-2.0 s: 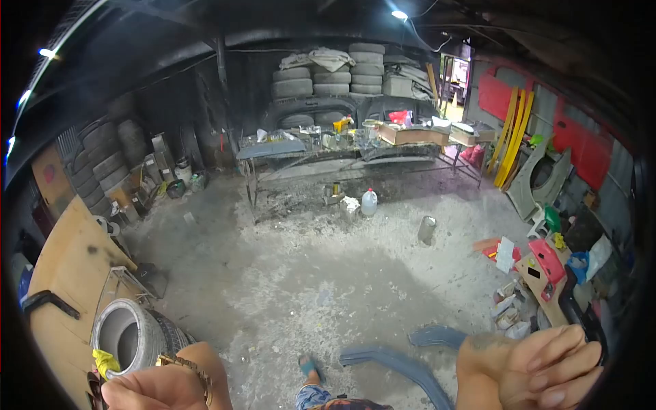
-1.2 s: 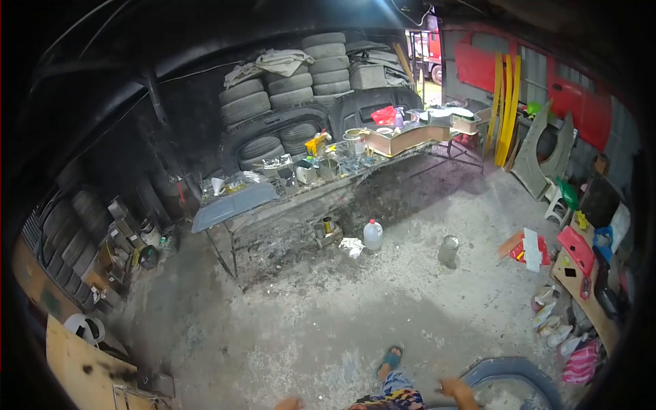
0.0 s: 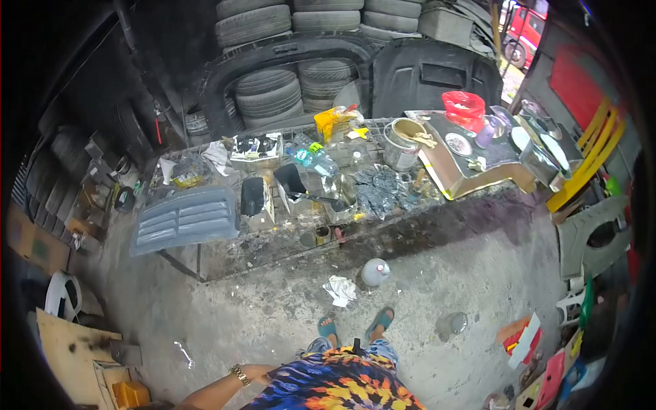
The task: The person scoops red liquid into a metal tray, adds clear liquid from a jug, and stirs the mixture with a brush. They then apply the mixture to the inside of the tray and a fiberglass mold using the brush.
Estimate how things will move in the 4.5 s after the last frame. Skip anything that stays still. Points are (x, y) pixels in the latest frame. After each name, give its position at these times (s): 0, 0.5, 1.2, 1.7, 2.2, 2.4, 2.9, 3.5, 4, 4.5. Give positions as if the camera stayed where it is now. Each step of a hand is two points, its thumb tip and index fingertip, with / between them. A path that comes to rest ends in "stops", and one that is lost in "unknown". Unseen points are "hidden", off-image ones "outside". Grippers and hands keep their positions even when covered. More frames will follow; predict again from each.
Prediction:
rectangular metal tray: (338, 192) (338, 192) (336, 193) (338, 196) (270, 323) (228, 383) outside (166, 385) (95, 316) (91, 301)
left hand: (279, 381)/(277, 385) (340, 303)/(339, 304) (341, 204)/(346, 211) (349, 213)/(346, 222) (269, 337)/(271, 336) (234, 393)/(236, 394) outside (172, 390)/(177, 389) (99, 327)/(101, 328) (92, 308)/(99, 310)
right hand: (398, 369)/(396, 370) (443, 264)/(441, 264) (450, 294)/(447, 296) (440, 279)/(437, 281) (300, 317)/(300, 318) (263, 354)/(265, 355) (211, 332)/(214, 333) (127, 281)/(128, 282) (143, 267)/(145, 268) (106, 229)/(107, 231)

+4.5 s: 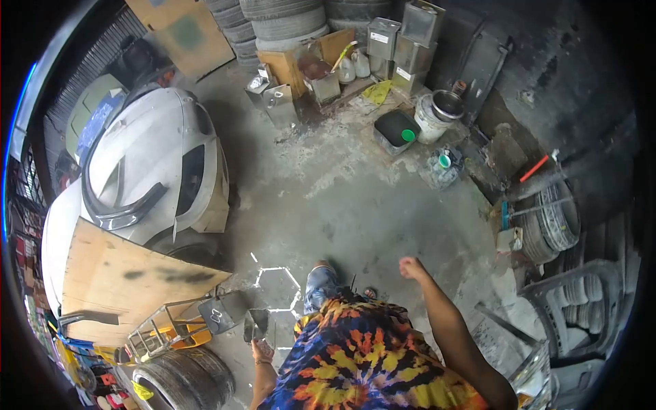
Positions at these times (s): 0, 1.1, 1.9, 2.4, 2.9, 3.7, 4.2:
rectangular metal tray: (257, 326) (282, 74) (300, 64) (293, 67) (299, 52) (294, 59) (291, 59)
white scoop with long wooden handle: (339, 59) (339, 59) (333, 54) (338, 54) (337, 39) (333, 55) (328, 61)
left hand: (252, 336)/(260, 336) (274, 88)/(275, 94) (293, 74)/(292, 78) (289, 77)/(289, 80) (298, 58)/(299, 62) (291, 69)/(293, 72) (288, 69)/(289, 72)
right hand: (401, 263)/(399, 263) (332, 51)/(332, 52) (351, 52)/(356, 53) (369, 48)/(373, 49) (372, 30)/(375, 30) (358, 49)/(361, 50) (342, 60)/(346, 60)

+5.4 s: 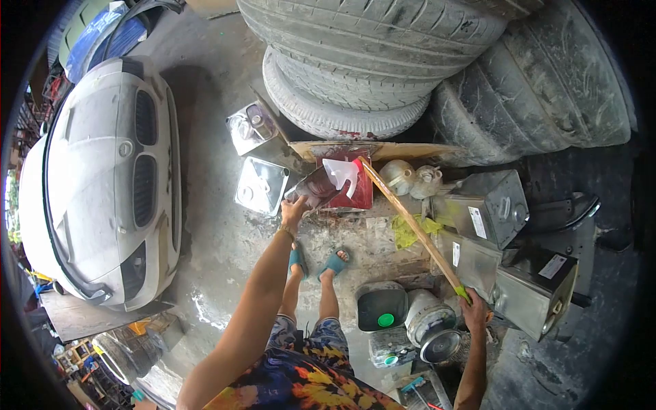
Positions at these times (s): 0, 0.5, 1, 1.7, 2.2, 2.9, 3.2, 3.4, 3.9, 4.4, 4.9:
rectangular metal tray: (313, 189) (307, 195) (299, 207) (287, 209) (306, 201) (301, 196) (292, 203) (291, 205) (285, 212) (286, 214) (304, 202)
white scoop with long wooden handle: (406, 217) (398, 226) (364, 206) (378, 224) (400, 230) (398, 225) (374, 214) (366, 203) (370, 209) (379, 220) (399, 233)
left hand: (306, 197)/(298, 199) (292, 208)/(293, 211) (285, 224)/(286, 226) (272, 223)/(272, 226) (295, 210)/(292, 214) (284, 207)/(285, 210) (277, 214)/(278, 216) (275, 218)/(276, 220) (270, 225)/(270, 225) (270, 226)/(270, 227) (292, 210)/(291, 213)
right hand: (460, 298)/(465, 290) (441, 289)/(439, 289) (387, 230)/(391, 229) (425, 274)/(423, 275) (454, 308)/(456, 297) (444, 303)/(442, 295) (407, 257)/(408, 254) (400, 242)/(404, 240) (407, 241)/(405, 238) (428, 273)/(426, 267) (454, 311)/(458, 302)

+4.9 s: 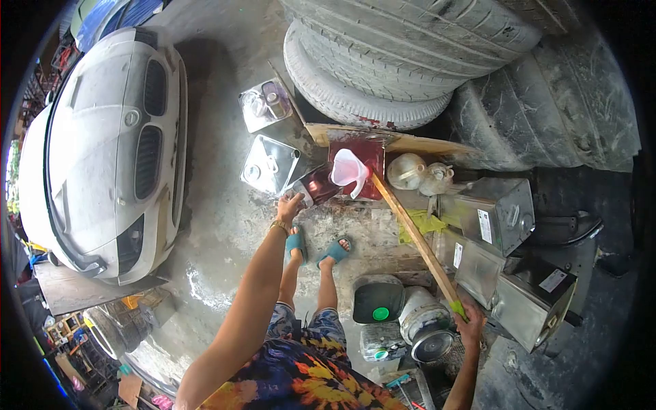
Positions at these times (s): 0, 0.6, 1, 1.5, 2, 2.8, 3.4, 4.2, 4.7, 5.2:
rectangular metal tray: (315, 187) (313, 192) (254, 246) (207, 376) outside outside outside outside outside outside
white scoop with long wooden handle: (409, 228) (415, 231) (373, 218) (339, 277) hidden hidden hidden hidden hidden hidden
left hand: (302, 193)/(300, 196) (295, 205)/(292, 204) (240, 269)/(245, 264) (217, 389)/(221, 384) outside outside outside outside outside outside
right hand: (456, 313)/(460, 304) (455, 320)/(457, 311) (401, 244)/(399, 243) (325, 298)/(328, 296) (239, 365)/(242, 365) (174, 407)/(175, 406) (172, 392)/(172, 393) outside outside outside

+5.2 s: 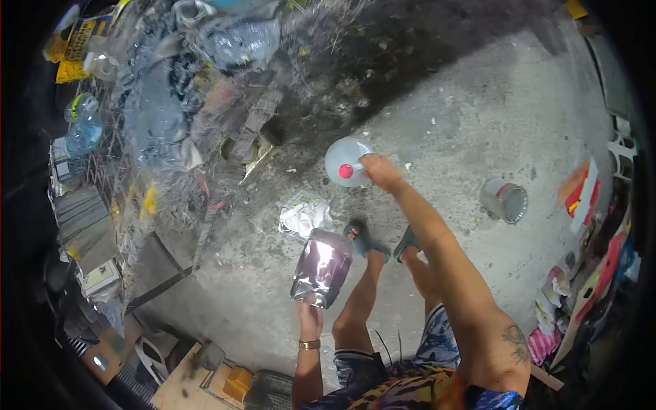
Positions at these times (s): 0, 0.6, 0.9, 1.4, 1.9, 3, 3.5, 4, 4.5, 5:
rectangular metal tray: (322, 269) (333, 248) (374, 232) (414, 230) (406, 227) (299, 230) (289, 257) (284, 270) (280, 300) (273, 315)
plastic jug with red cap: (348, 162) (408, 202) (482, 240) (512, 254) (502, 266) (393, 176) (368, 154) (367, 159) stops
wooden-handled paintbrush: hidden hidden hidden hidden hidden outside outside outside hidden (108, 112)
left hand: (310, 295)/(306, 284) (318, 274)/(312, 264) (358, 256)/(342, 243) (402, 249)/(379, 233) (395, 247)/(370, 233) (293, 261)/(288, 255) (286, 285)/(287, 276) (281, 307)/(278, 294) (274, 337)/(274, 325) (269, 348)/(266, 334)
right hand: (364, 170)/(363, 163) (405, 214)/(415, 207) (439, 244)/(449, 238) (460, 238)/(462, 233) (450, 245)/(450, 237) (394, 188)/(402, 181) (376, 168)/(378, 161) unknown

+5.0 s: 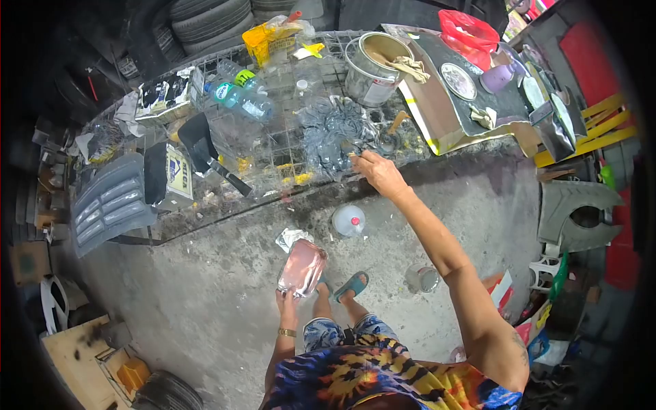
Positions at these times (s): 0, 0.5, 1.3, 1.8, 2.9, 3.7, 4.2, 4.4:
rectangular metal tray: (302, 268) (306, 268) (416, 252) (502, 239) (423, 234) (422, 235) (460, 204) (483, 192)
wooden-handled paintbrush: (353, 153) (347, 145) (498, 223) (536, 243) (379, 167) (423, 169) (484, 184) (498, 184)
left hand: (291, 288)/(285, 283) (293, 288)/(284, 281) (404, 268)/(380, 255) (499, 243)/(482, 234) (419, 254)/(406, 254) (417, 255)/(406, 254) (453, 221)/(439, 215) (478, 202)/(464, 198)
right hand: (358, 172)/(357, 162) (345, 130)/(355, 134) (526, 237)/(517, 231) (553, 253)/(549, 248) (403, 174)/(393, 169) (443, 165)/(435, 163) (502, 182)/(496, 178) (512, 188)/(509, 184)

